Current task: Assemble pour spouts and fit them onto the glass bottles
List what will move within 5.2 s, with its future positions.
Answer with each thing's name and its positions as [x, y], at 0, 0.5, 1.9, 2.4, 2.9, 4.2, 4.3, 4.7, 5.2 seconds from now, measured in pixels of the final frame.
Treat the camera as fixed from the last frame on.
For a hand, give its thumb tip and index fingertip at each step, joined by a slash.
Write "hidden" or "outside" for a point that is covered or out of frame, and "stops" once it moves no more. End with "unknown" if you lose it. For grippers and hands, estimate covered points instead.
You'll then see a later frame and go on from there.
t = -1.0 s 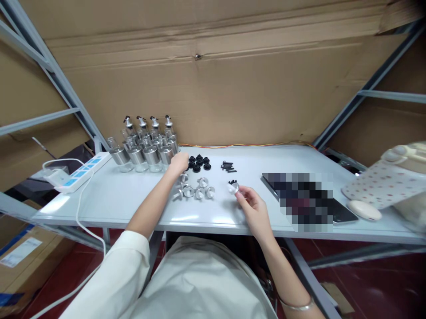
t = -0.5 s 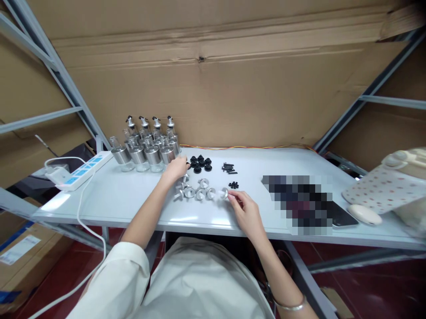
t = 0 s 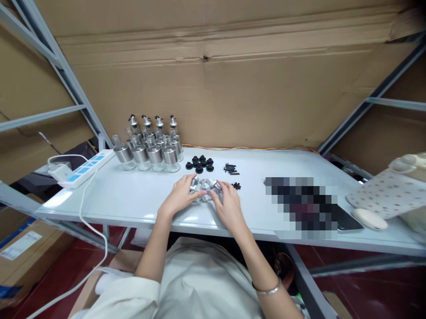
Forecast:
glass bottle with steel sleeve: [176, 140] [176, 140] [176, 140] [179, 139] [177, 136] [174, 153] stops
glass bottle with steel sleeve and spout: [162, 136] [162, 136] [162, 136] [162, 135] [136, 122] [155, 152] stops
silver metal spout: [173, 121] [173, 121] [173, 121] [179, 120] [182, 108] [171, 134] stops
left hand: [205, 192]/[199, 175] [203, 196]/[198, 177] [161, 124]/[160, 117] [159, 116]/[160, 111] [115, 70]/[115, 64] [131, 110]/[130, 105] [129, 111]/[124, 103] [135, 123]/[131, 120] [134, 121]/[134, 120]
right hand: [213, 191]/[216, 182] [201, 195]/[203, 179] [177, 121]/[171, 111] [177, 125]/[176, 116] [176, 112]/[181, 90] [174, 127]/[176, 116] [175, 121]/[177, 113] [156, 115]/[153, 112] [148, 126]/[147, 118]

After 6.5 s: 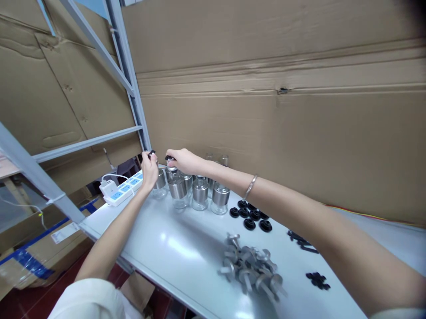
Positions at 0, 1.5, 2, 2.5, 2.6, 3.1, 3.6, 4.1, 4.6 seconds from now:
glass bottle with steel sleeve: [220, 195] [221, 195] [219, 195] [216, 195] [217, 195] [247, 207] hidden outside outside
glass bottle with steel sleeve and spout: [158, 178] hidden hidden [165, 177] [165, 177] [168, 184] [174, 199] stops
silver metal spout: hidden [224, 175] [222, 175] [218, 176] [220, 176] [275, 188] hidden hidden hidden
black spout lever: hidden hidden hidden hidden hidden [259, 157] outside outside outside
right hand: [170, 163]/[167, 162] [241, 166]/[231, 164] unknown

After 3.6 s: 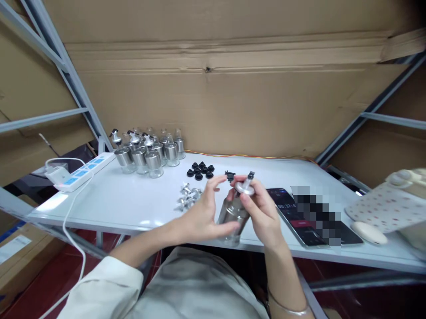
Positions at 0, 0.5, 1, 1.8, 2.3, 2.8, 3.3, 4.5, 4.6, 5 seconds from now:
glass bottle with steel sleeve: [233, 215] [232, 211] [227, 215] [234, 215] [193, 171] [171, 163] stops
silver metal spout: [246, 187] [239, 194] [236, 196] [263, 191] [250, 202] [248, 202] [249, 203] [231, 211] [232, 214] [226, 214]
black spout stopper: hidden hidden hidden [254, 196] hidden hidden hidden [225, 213] [226, 216] [225, 222]
black spout lever: [251, 175] [245, 185] [244, 187] [278, 186] [259, 201] [258, 203] [260, 203] [239, 206] [236, 206] [228, 207]
left hand: [240, 228]/[233, 178] [246, 227]/[234, 194] [240, 232]/[228, 208] [247, 233]/[232, 204] [202, 176]/[182, 156] [177, 160]/[169, 149] [175, 157]/[167, 147] [240, 219]/[229, 207] [240, 223]/[226, 211] [234, 225]/[224, 209]
right hand: [241, 193]/[235, 180] [233, 197]/[229, 189] [230, 199]/[227, 189] [268, 194]/[251, 186] [246, 203]/[243, 200] [243, 203]/[245, 195] [245, 203]/[246, 196] [239, 207]/[239, 196] [236, 209]/[235, 200] [224, 216]/[224, 208]

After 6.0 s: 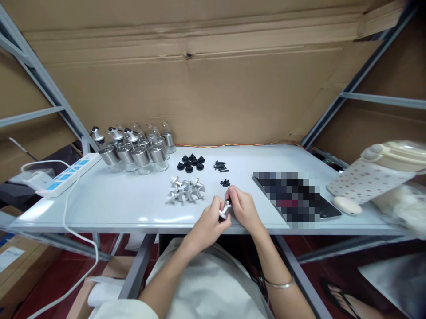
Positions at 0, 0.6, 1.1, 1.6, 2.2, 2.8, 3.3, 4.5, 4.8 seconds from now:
silver metal spout: [224, 212] [218, 208] [218, 209] [219, 209] [220, 210] [220, 210] [219, 209] [219, 203] [218, 201]
black spout lever: [222, 184] [224, 173] [224, 173] hidden hidden hidden hidden hidden hidden
left hand: [228, 215]/[219, 211] [228, 212]/[216, 208] [229, 213]/[216, 209] [229, 213]/[217, 210] [229, 214]/[217, 211] [229, 214]/[217, 210] [228, 213]/[217, 210] [223, 202]/[223, 211] [223, 201]/[226, 206]
right hand: [229, 189]/[224, 202] [225, 172]/[225, 174] [225, 176]/[224, 160] [222, 172]/[222, 162] [215, 169]/[214, 156] [214, 166]/[210, 166] [217, 159]/[210, 159] [221, 197]/[218, 197] [222, 197]/[217, 195]

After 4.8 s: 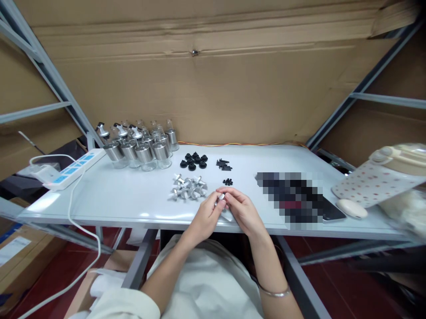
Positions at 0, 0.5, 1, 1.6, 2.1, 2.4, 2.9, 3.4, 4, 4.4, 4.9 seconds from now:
left hand: [225, 199]/[228, 203] [228, 203]/[230, 205] [226, 204]/[227, 204] [227, 205]/[229, 204] [227, 207]/[228, 205] stops
right hand: [224, 194]/[220, 192] [229, 190]/[225, 193] [235, 186]/[237, 183] [234, 190]/[233, 177] [237, 187]/[232, 179] [242, 187]/[236, 178] [239, 187]/[237, 188] [240, 186]/[233, 181] [239, 186]/[235, 185] [241, 186]/[235, 184] [240, 187]/[235, 178]

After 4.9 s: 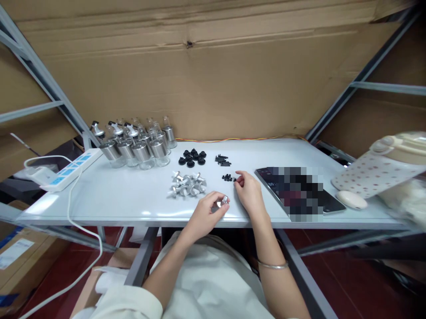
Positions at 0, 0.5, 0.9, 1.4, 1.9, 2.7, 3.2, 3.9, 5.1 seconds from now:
silver metal spout: [222, 202] [220, 199] [225, 193] [228, 198] [220, 194] [222, 201] [225, 205] [229, 199] [232, 184]
black spout stopper: hidden [215, 202] [219, 194] [223, 197] [217, 194] [218, 198] [219, 204] [220, 197] hidden
left hand: [228, 204]/[230, 204] [226, 202]/[223, 194] [225, 203]/[217, 191] [221, 196]/[223, 198] [212, 189]/[215, 200] [211, 189]/[214, 203] [215, 189]/[208, 210] [221, 198]/[218, 197] [195, 163]/[200, 163]
right hand: [239, 182]/[234, 173] [237, 177]/[234, 174] [225, 187]/[228, 194] [229, 183]/[234, 204] [224, 192]/[227, 208] [223, 204]/[218, 207] [229, 206]/[227, 218] [235, 193]/[240, 217] [234, 189]/[228, 189]

